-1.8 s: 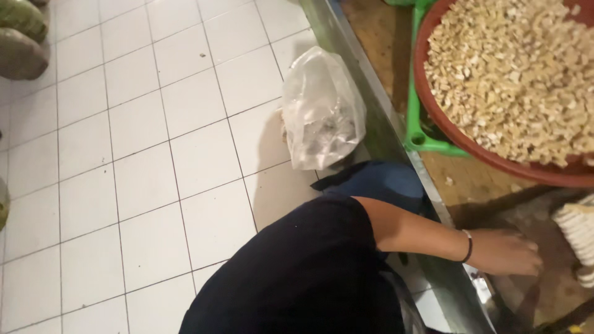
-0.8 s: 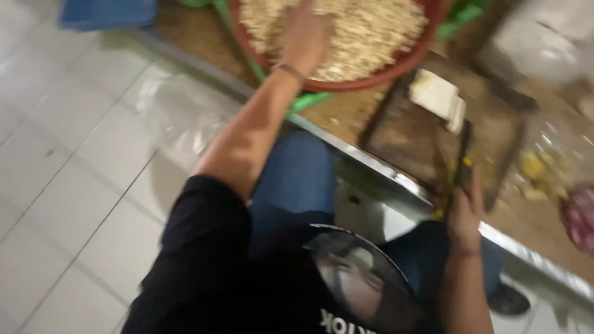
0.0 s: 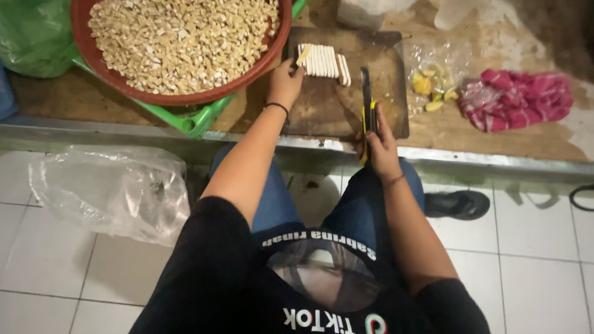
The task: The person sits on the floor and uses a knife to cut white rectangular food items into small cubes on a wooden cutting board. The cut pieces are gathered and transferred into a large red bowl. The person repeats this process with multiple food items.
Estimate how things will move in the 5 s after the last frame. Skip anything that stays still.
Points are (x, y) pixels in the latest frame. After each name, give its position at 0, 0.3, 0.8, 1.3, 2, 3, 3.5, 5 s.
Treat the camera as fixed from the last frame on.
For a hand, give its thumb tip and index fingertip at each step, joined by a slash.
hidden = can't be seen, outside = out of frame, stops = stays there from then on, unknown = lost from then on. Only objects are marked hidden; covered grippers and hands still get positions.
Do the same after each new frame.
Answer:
yellow and black utility knife: (368, 113) (371, 117) (375, 117) (355, 153) (341, 151) (339, 153) (342, 154) (379, 161)
tempeh slice: (303, 57) (304, 57) (322, 120) (325, 127) (327, 128) (327, 128) (324, 130) (330, 125)
left hand: (308, 61)/(297, 52) (309, 53)/(304, 49) (317, 121)/(318, 117) (328, 130)/(326, 122) (328, 132)/(327, 131) (325, 134)/(323, 133) (321, 137)/(320, 129) (331, 130)/(331, 123)
right hand: (367, 134)/(379, 102) (370, 138)/(382, 107) (375, 140)/(386, 111) (357, 176)/(357, 146) (349, 176)/(346, 146) (348, 179)/(345, 150) (352, 183)/(347, 153) (384, 188)/(385, 158)

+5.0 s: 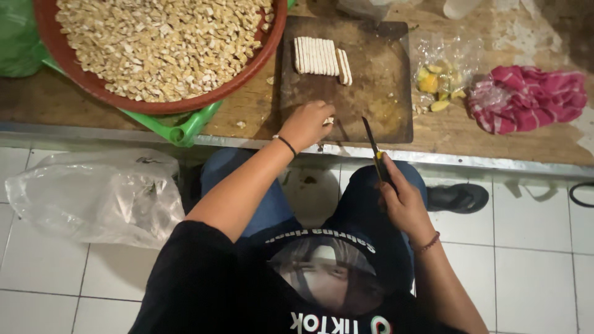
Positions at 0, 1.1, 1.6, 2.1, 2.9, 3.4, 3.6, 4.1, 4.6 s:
yellow and black utility knife: (379, 159) (390, 151) (410, 90) (391, 94) (389, 92) (390, 92) (394, 92) (354, 153) (348, 153)
tempeh slice: (342, 67) (342, 67) (342, 67) (338, 68) (337, 75) (327, 110) (318, 120) (328, 122) (325, 125)
left hand: (329, 124)/(330, 117) (328, 111)/(332, 100) (252, 49)/(254, 39) (342, 91)/(337, 73) (341, 84)/(340, 76) (312, 113)/(318, 107) (301, 123)/(302, 113) (329, 126)/(330, 119) (332, 130)/(331, 125)
right hand: (384, 187)/(385, 156) (393, 180)/(396, 150) (405, 115)/(422, 84) (388, 116)/(402, 85) (383, 114)/(400, 82) (384, 114)/(402, 83) (387, 113)/(405, 81) (361, 180)/(358, 151) (357, 178)/(354, 149)

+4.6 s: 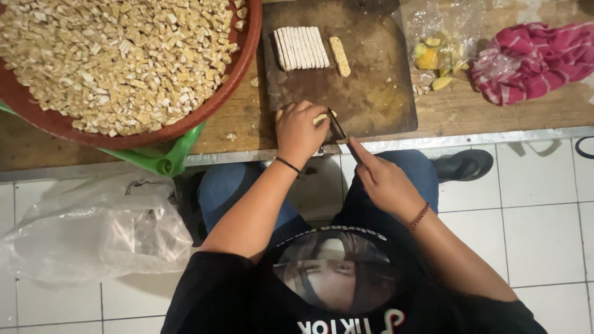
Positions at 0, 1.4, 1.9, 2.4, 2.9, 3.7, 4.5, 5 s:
right hand: (361, 167)/(354, 137) (357, 165)/(350, 134) (361, 168)/(353, 136) (353, 161)/(345, 130) (366, 172)/(359, 142) (354, 167)/(347, 136) (351, 164)/(342, 132) (357, 171)/(348, 140)

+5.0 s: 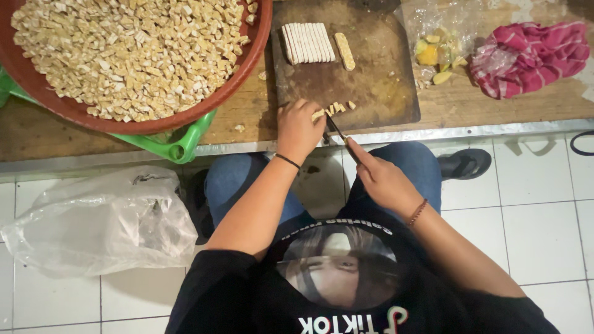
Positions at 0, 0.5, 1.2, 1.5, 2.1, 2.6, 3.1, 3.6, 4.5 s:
yellow and black utility knife: (346, 140) (339, 137) (348, 139) (339, 138) (337, 139) (338, 138) (331, 133) (343, 138) (339, 143)
left hand: (323, 117)/(319, 111) (319, 119)/(316, 109) (322, 120)/(315, 108) (317, 120)/(314, 108) (317, 119)/(314, 111) (314, 119)/(314, 105) (315, 120)/(313, 113) (313, 120)/(308, 108) (313, 117)/(307, 110)
right hand: (360, 167)/(351, 136) (352, 163)/(343, 133) (360, 166)/(352, 136) (353, 165)/(345, 134) (350, 164)/(340, 133) (353, 163)/(344, 133) (345, 156)/(335, 128) (357, 165)/(349, 135) (355, 168)/(343, 138)

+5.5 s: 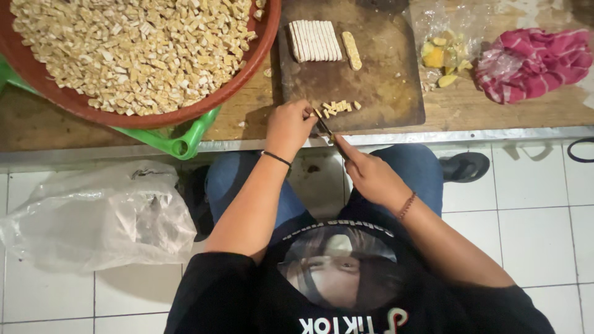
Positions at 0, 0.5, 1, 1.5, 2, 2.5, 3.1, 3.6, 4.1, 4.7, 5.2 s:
yellow and black utility knife: (333, 137) (340, 136) (332, 139) (340, 136) (365, 127) (371, 121) (371, 115) (365, 115) (376, 119) (369, 128) (367, 127)
handful of diced tempeh: (340, 108) (340, 108) (340, 108) (340, 108) (335, 102) (334, 86) (302, 32) hidden hidden hidden hidden
left hand: (315, 117)/(310, 113) (311, 113)/(310, 108) (311, 116)/(310, 113) (308, 112)/(307, 107) (332, 115)/(333, 84) (338, 82)/(329, 78) (300, 0)/(298, 6) outside unknown
right hand: (349, 164)/(340, 134) (355, 166)/(347, 134) (345, 168)/(336, 135) (355, 162)/(346, 132) (374, 151)/(372, 119) (382, 142)/(380, 108) (383, 135)/(380, 100) (375, 135)/(372, 100) (382, 140)/(384, 105) (376, 148)/(377, 114) (374, 148)/(374, 114)

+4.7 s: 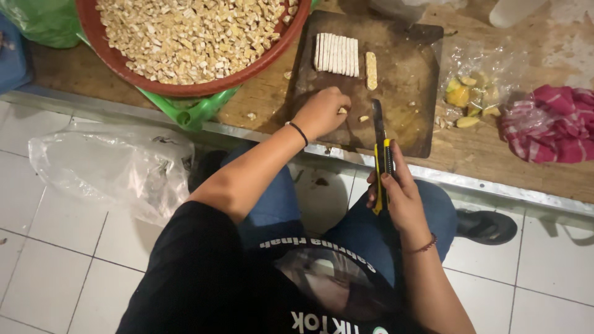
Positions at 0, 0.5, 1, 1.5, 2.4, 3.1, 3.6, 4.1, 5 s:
yellow and black utility knife: (382, 154) (381, 153) (386, 153) (388, 153) (386, 152) (353, 156) (364, 155) (358, 158) (364, 160)
tempeh slice: (371, 71) (371, 71) (371, 71) (371, 71) (371, 73) (332, 118) (333, 123) stops
left hand: (345, 114)/(348, 109) (258, 31)/(260, 12) (350, 120)/(354, 111) (337, 90)/(338, 87) (366, 99)/(369, 94) (335, 122)/(336, 111) (342, 124)/(341, 118) stops
right hand: (384, 176)/(395, 143) (383, 176)/(392, 142) (386, 176)/(398, 142) (388, 177)/(401, 143) (385, 177)/(399, 144) (355, 184)/(359, 150) (364, 185)/(368, 153) (360, 187)/(362, 157) (369, 188)/(368, 157)

